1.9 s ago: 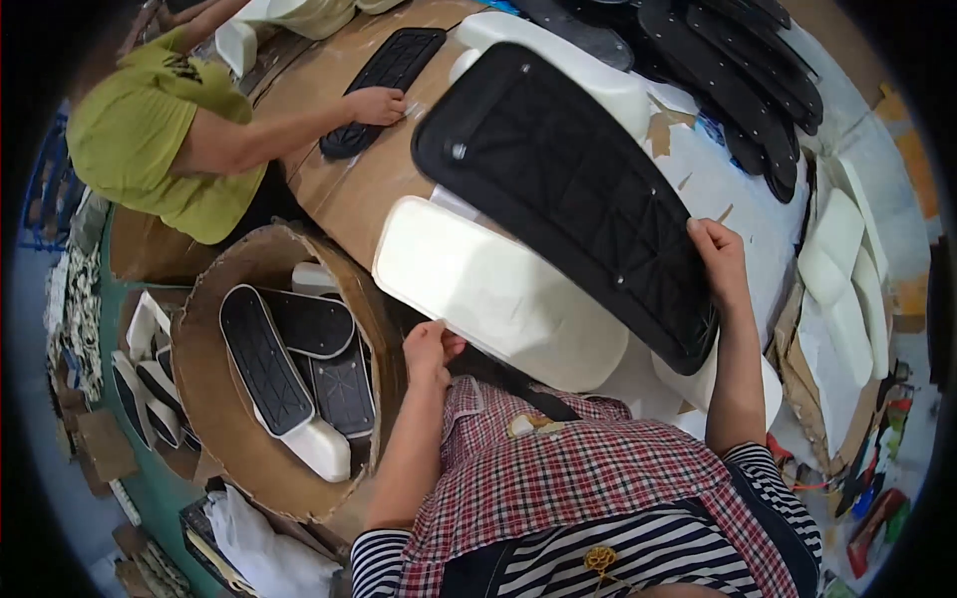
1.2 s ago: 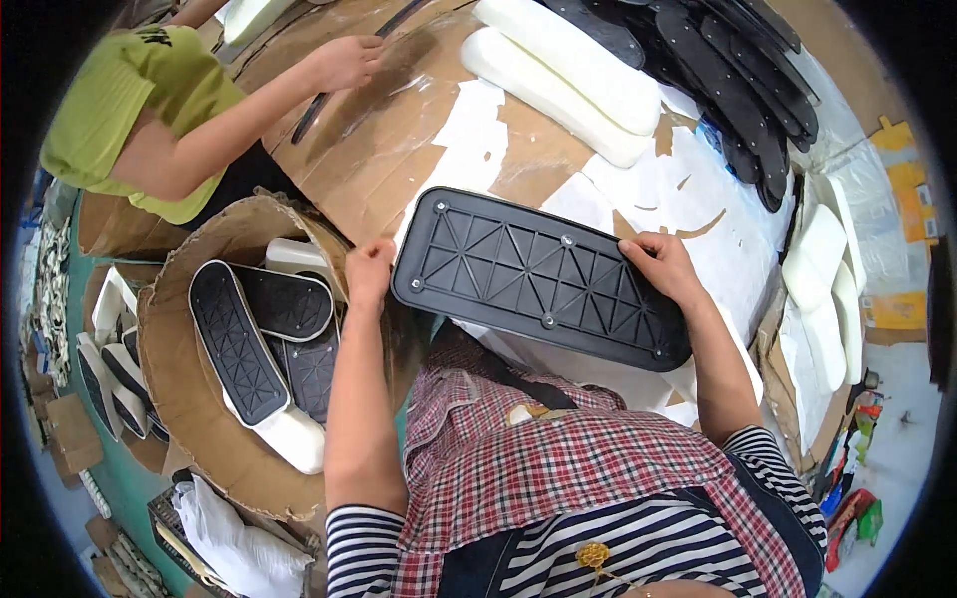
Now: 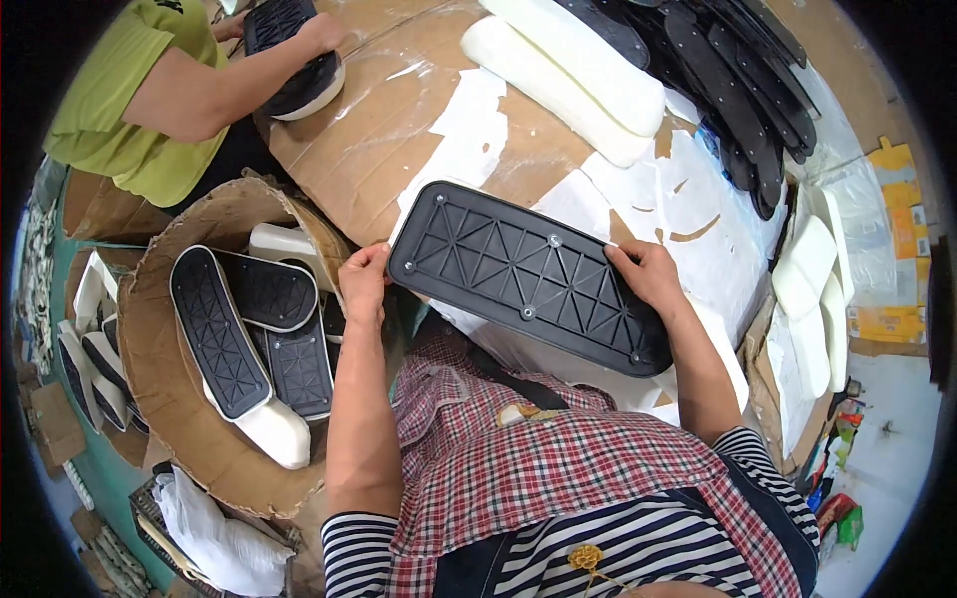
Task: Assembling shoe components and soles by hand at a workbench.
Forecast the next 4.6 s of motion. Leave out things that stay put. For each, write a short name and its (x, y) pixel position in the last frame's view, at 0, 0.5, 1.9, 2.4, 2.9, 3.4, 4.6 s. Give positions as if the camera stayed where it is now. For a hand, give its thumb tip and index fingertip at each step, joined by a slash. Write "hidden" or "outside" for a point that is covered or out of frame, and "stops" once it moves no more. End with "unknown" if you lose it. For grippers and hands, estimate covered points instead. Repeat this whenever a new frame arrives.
black ribbed plastic plate: (528, 278) (524, 277) (534, 278) (553, 295) (552, 269) (534, 255) (544, 239)
white foam pad: (511, 339) (509, 338) (502, 324) (548, 305) (547, 280) (530, 266) (529, 268)
left hand: (385, 245)/(389, 246) (386, 245)/(392, 248) (381, 252)/(377, 243) (561, 291)/(574, 244) (594, 340)/(622, 293) (584, 325)/(605, 294) (563, 304)/(586, 273)
right hand: (608, 250)/(615, 257) (601, 248)/(610, 257) (628, 246)/(631, 244) (635, 329)/(636, 325) (586, 362)/(588, 356) (595, 309)/(591, 281) (573, 303)/(571, 266)

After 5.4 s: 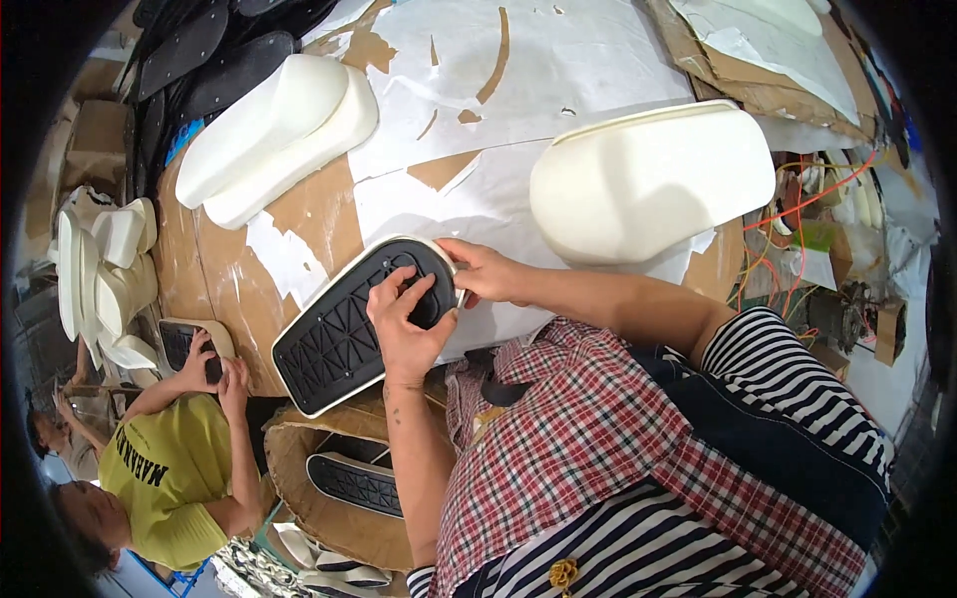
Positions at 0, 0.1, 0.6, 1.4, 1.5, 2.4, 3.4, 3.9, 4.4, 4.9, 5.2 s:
black ribbed plastic plate: (359, 324) (359, 325) (360, 325) (359, 325) (360, 324) (361, 331) (390, 322) (353, 395) (344, 416) (350, 405) (352, 416)
white foam pad: (368, 332) (368, 332) (367, 332) (367, 332) (367, 331) (369, 338) (396, 327) (347, 392) (340, 413) (348, 403) (356, 418)
left hand: (449, 317)/(431, 283) (451, 316)/(433, 282) (446, 315)/(430, 281) (444, 310)/(428, 281) (444, 311)/(428, 282) (429, 279)/(410, 253) (373, 387)/(379, 365) (343, 456)/(343, 416) (320, 477)/(321, 443) (328, 464)/(328, 433) (336, 485)/(336, 455)
right hand: (453, 279)/(427, 250) (454, 279)/(428, 250) (450, 274)/(434, 258) (443, 249)/(442, 250) (443, 250)/(442, 251) (449, 258)/(444, 257) (484, 246)/(467, 218) (437, 353)/(379, 278) (411, 336)/(365, 301) (387, 316)/(351, 282) (389, 346)/(360, 318)

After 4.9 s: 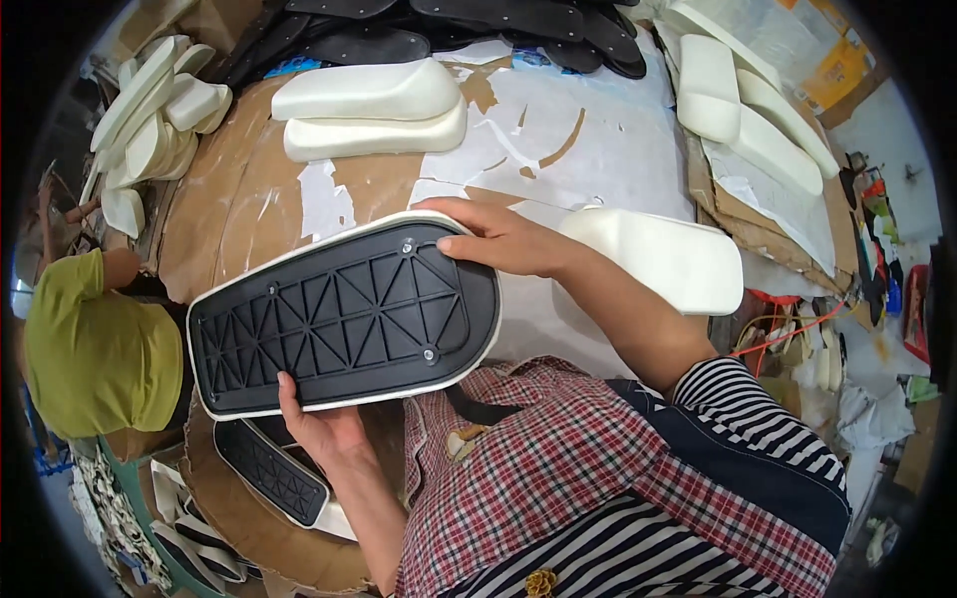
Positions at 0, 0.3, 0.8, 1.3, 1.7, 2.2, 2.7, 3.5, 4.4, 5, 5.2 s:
black ribbed plastic plate: (347, 318) (312, 364) hidden hidden hidden hidden hidden hidden hidden hidden hidden
white foam pad: (347, 315) (314, 367) hidden hidden hidden hidden hidden hidden hidden hidden hidden
white foam pad: (662, 260) (662, 260) (644, 281) (536, 209) (377, 270) (410, 247) (392, 251) (386, 169) (332, 279) (389, 315) (371, 309)
white foam pad: hidden hidden (648, 232) (517, 161) (429, 234) (434, 237) (434, 225) (334, 121) (352, 207) stops
black ribbed plastic plate: hidden hidden (587, 54) (587, 54) (587, 54) (566, 43) (616, 153) (612, 146) (603, 189) (604, 187) (504, 214)
left hand: (281, 373)/(292, 352) (261, 418)/(273, 395) (333, 315)/(348, 305) (368, 215)/(365, 205) (299, 274)/(262, 255) (427, 286)/(417, 203) (413, 221)/(393, 196) (381, 164)/(340, 137) (202, 318)/(196, 271) (251, 278)/(265, 245) (217, 285)/(257, 254)
right hand: (442, 244)/(419, 213) (420, 277)/(401, 251) (747, 252)/(751, 261) (647, 219)/(646, 210) (549, 92)/(574, 67) (583, 68)/(586, 47) (647, 260)/(648, 216) (458, 144)/(445, 126) (579, 241)/(593, 196) (670, 188)/(671, 192) (579, 191)/(583, 199)

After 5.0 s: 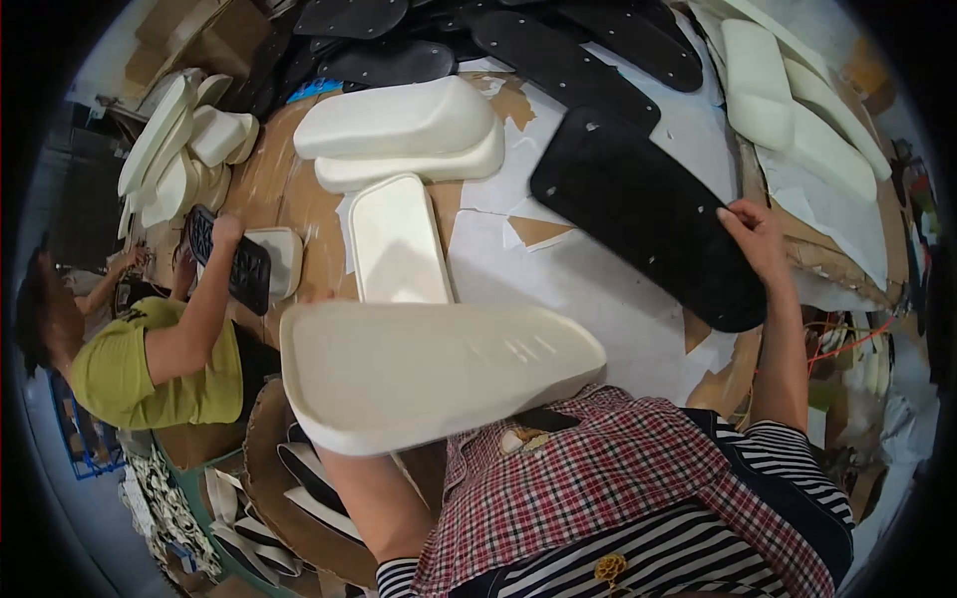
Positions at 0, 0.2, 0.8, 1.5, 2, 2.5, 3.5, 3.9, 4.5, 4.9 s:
white foam pad: (434, 374) (416, 365) (419, 402) (387, 385) (381, 389) (384, 385) (439, 414) (440, 414) (497, 399) (521, 339)
black ribbed plastic plate: (650, 217) (543, 269) (532, 294) (515, 347) (508, 346) (510, 346) (495, 342) (493, 341) (491, 344) (518, 329)
left hand: (296, 351)/(305, 317) (266, 357)/(300, 318) (382, 366)/(385, 320) (386, 349)/(395, 327) (388, 349)/(394, 326) (389, 349)/(396, 327) (389, 382)/(392, 348) (405, 402)/(394, 356) (414, 389)/(394, 361) (381, 348)/(358, 324)
right hand: (721, 214)/(722, 217) (623, 229)/(628, 235) (612, 226)/(623, 238) (544, 280)/(560, 279) (538, 281)/(556, 280) (540, 283)/(557, 283) (527, 276)/(547, 275) (525, 273)/(543, 271) (519, 276)/(542, 272) (651, 270)/(653, 256)

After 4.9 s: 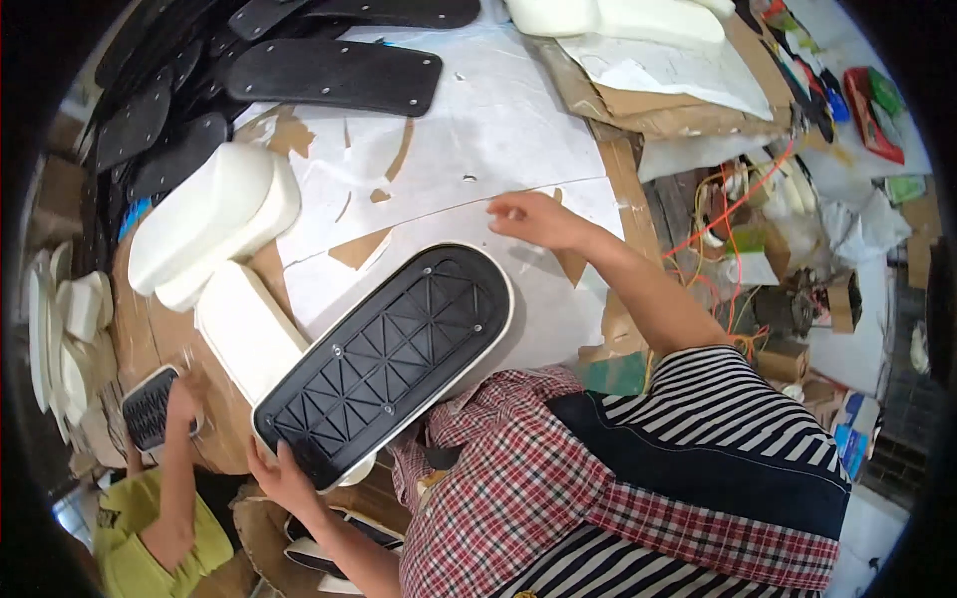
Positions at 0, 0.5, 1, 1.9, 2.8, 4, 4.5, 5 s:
white foam pad: (392, 369) (377, 369) (398, 352) (317, 537) stops
white foam pad: (251, 332) (251, 332) (251, 332) (251, 332) (343, 383) (286, 424) (369, 426) (375, 414)
black ribbed plastic plate: (383, 363) (366, 364) (392, 346) (317, 536) stops
black ribbed plastic plate: (332, 76) (332, 76) (332, 76) (332, 76) (406, 253) (368, 382) (364, 378) (360, 376)
left hand: (285, 440)/(258, 428) (472, 316)/(460, 269) (281, 416)/(259, 419) (312, 543)/(315, 527) (372, 417)/(380, 420) (334, 445)/(344, 441) (327, 441)/(333, 438) (327, 440)/(323, 442)
right hand: (491, 229)/(488, 213) (487, 283)/(472, 260) (479, 256)/(467, 262) (411, 89)/(392, 101) (402, 196)/(422, 183) (351, 320)/(367, 303) (347, 317)/(365, 301) (345, 314)/(362, 299)

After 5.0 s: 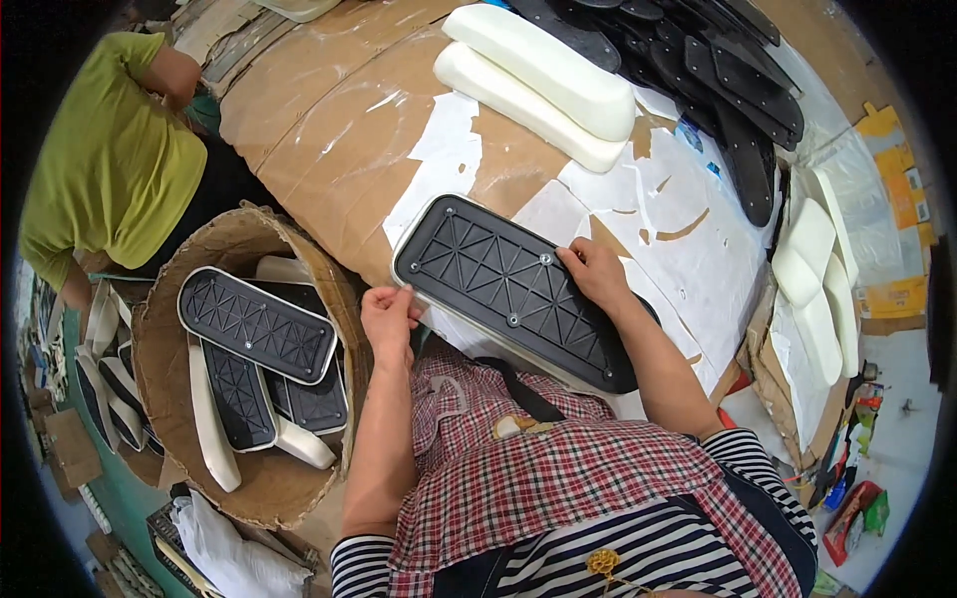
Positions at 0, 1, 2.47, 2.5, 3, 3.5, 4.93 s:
white foam pad: (471, 323) (549, 295) (682, 315) (682, 315) (637, 307) (558, 303) hidden
black ribbed plastic plate: (519, 293) (480, 295) (536, 291) (536, 291) (521, 285) (514, 293) hidden
left hand: (410, 288)/(397, 284) (357, 283)/(354, 267) (567, 354)/(600, 287) (566, 355)/(599, 286) (573, 337)/(590, 278) (381, 294)/(375, 298) (266, 235)/(264, 218)
right hand: (560, 252)/(571, 260) (639, 259)/(644, 252) (580, 346)/(584, 305) (580, 346)/(584, 305) (575, 315)/(569, 296) (612, 320)/(602, 309) (636, 263)/(633, 260)

